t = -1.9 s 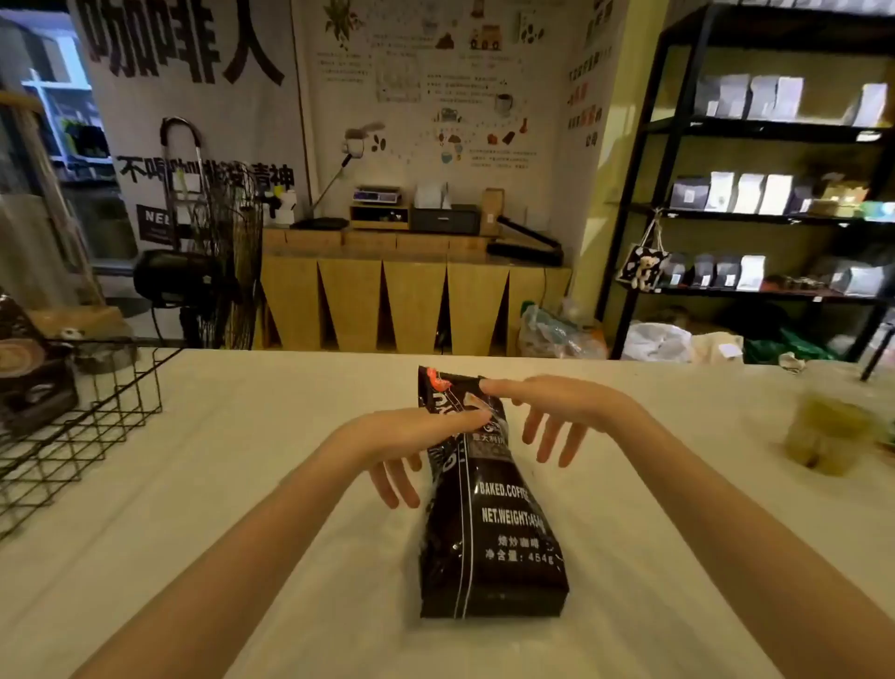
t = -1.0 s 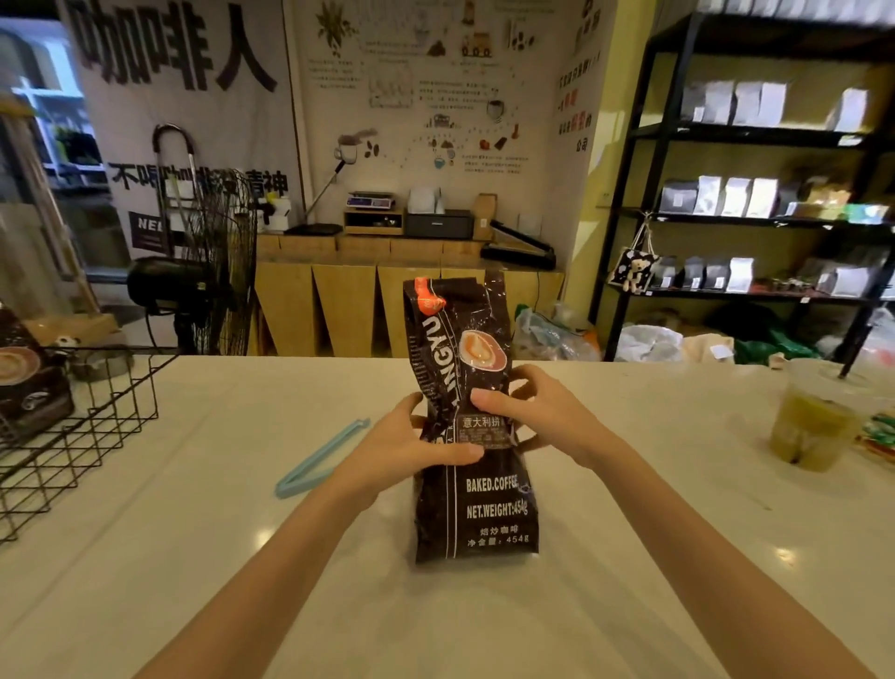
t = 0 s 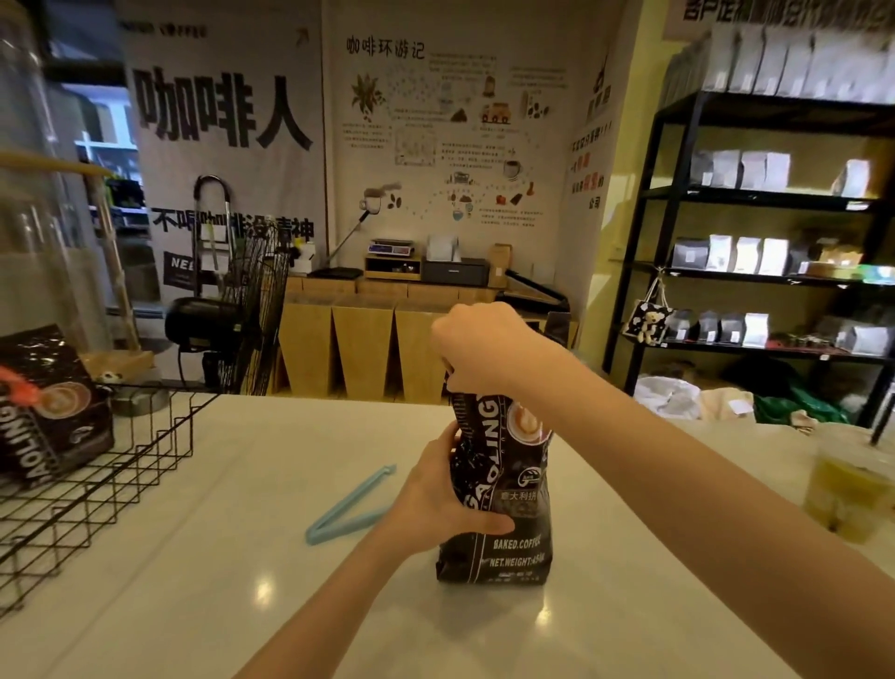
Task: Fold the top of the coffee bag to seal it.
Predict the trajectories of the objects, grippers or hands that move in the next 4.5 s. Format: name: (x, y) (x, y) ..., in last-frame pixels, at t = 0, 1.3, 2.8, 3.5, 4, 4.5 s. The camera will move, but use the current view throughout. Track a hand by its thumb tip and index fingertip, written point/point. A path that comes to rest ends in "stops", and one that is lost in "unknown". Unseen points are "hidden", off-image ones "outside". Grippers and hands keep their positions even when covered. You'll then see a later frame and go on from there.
dark brown coffee bag: (501, 455) (523, 449) (500, 448) (495, 449) stops
left hand: (520, 518)/(477, 419) (468, 433)/(488, 455) (489, 442)/(474, 417) (456, 416)/(459, 426) (452, 407)/(450, 401) (576, 384)/(543, 387)
right hand: (442, 359)/(442, 348) (477, 335)/(492, 335) (425, 351)/(470, 343) (463, 298)/(476, 258) (500, 501)/(521, 445) (494, 490)/(520, 453)

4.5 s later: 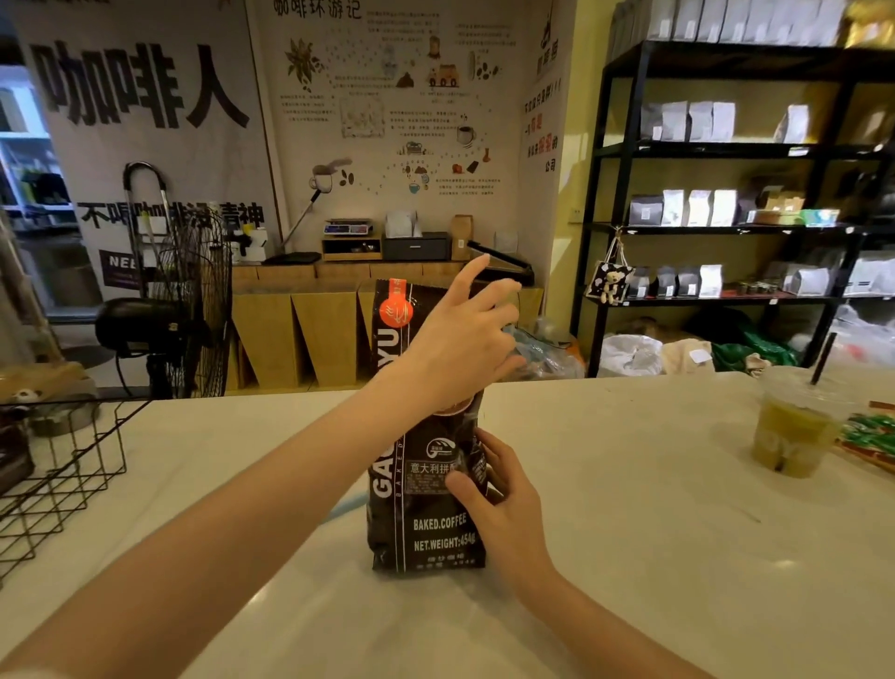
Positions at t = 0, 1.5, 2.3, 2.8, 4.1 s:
dark brown coffee bag: (434, 437) (415, 449) (433, 444) stops
left hand: (519, 355)/(487, 362) (509, 325)/(447, 350) (521, 312)/(503, 279) (433, 422)/(413, 389) (386, 354)/(401, 336)
right hand: (441, 476)/(467, 434) (455, 452)/(440, 473) (450, 432)/(453, 394) (436, 422)/(443, 384) (481, 353)/(498, 342)

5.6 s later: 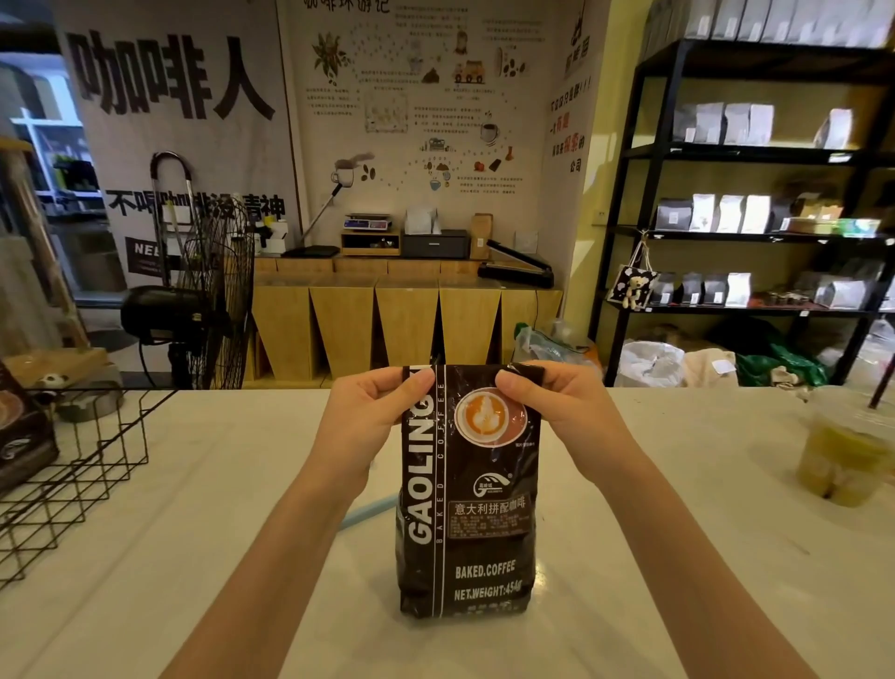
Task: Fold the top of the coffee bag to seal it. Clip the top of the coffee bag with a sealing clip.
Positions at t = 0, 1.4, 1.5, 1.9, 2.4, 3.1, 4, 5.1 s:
dark brown coffee bag: (468, 490) (473, 498) (475, 499) (474, 503) (473, 507) (478, 511) (477, 514) (479, 522)
light blue sealing clip: (365, 514) (332, 486) (343, 455) (409, 360) (470, 402) (492, 394) (507, 393) (516, 397)
left hand: (432, 373)/(446, 379) (314, 513)/(308, 506) (335, 470)/(327, 472) (372, 397)/(390, 381) (427, 398)/(424, 348) (448, 397)/(446, 373) (499, 382)/(494, 329) (537, 382)/(541, 360)
right hand: (498, 376)/(489, 383) (497, 378)/(489, 378) (497, 379)/(489, 378) (501, 381)/(492, 383) (496, 383)/(490, 385) (552, 337)/(532, 302) (538, 396)/(531, 386) (549, 396)/(539, 392)

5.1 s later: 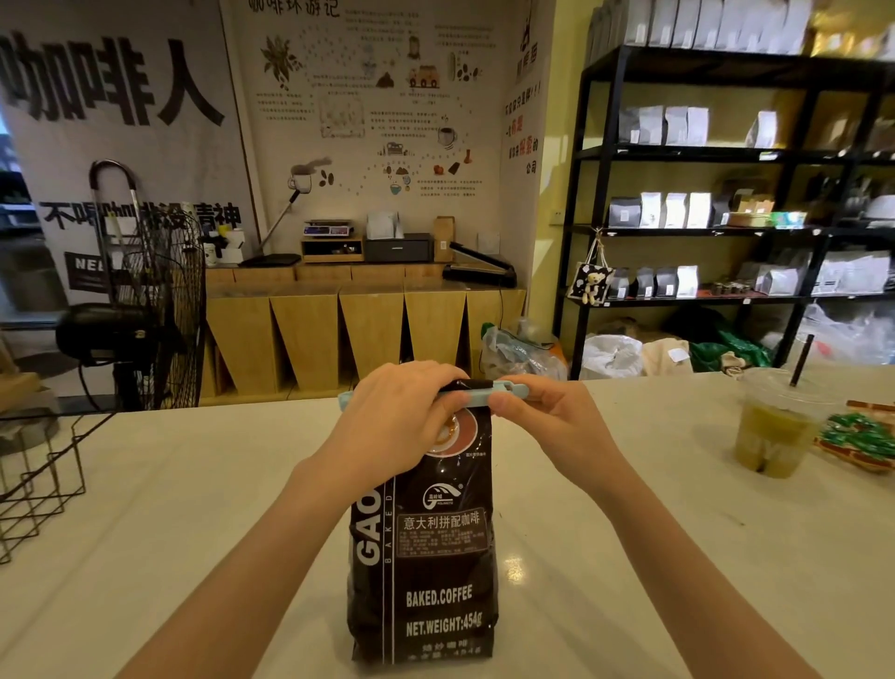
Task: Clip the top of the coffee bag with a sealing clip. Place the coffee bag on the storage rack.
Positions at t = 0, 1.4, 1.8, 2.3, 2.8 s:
dark brown coffee bag: (424, 524) (423, 525) (421, 524) (271, 393) outside
light blue sealing clip: (445, 398) (437, 400) (429, 400) (262, 269) outside
left hand: (475, 382)/(481, 360) (428, 448)/(358, 363) (401, 501)/(376, 438) (238, 399)/(188, 319) outside
right hand: (489, 394)/(478, 391) (486, 408)/(477, 392) (434, 492)/(436, 470) (296, 381)/(299, 346) outside

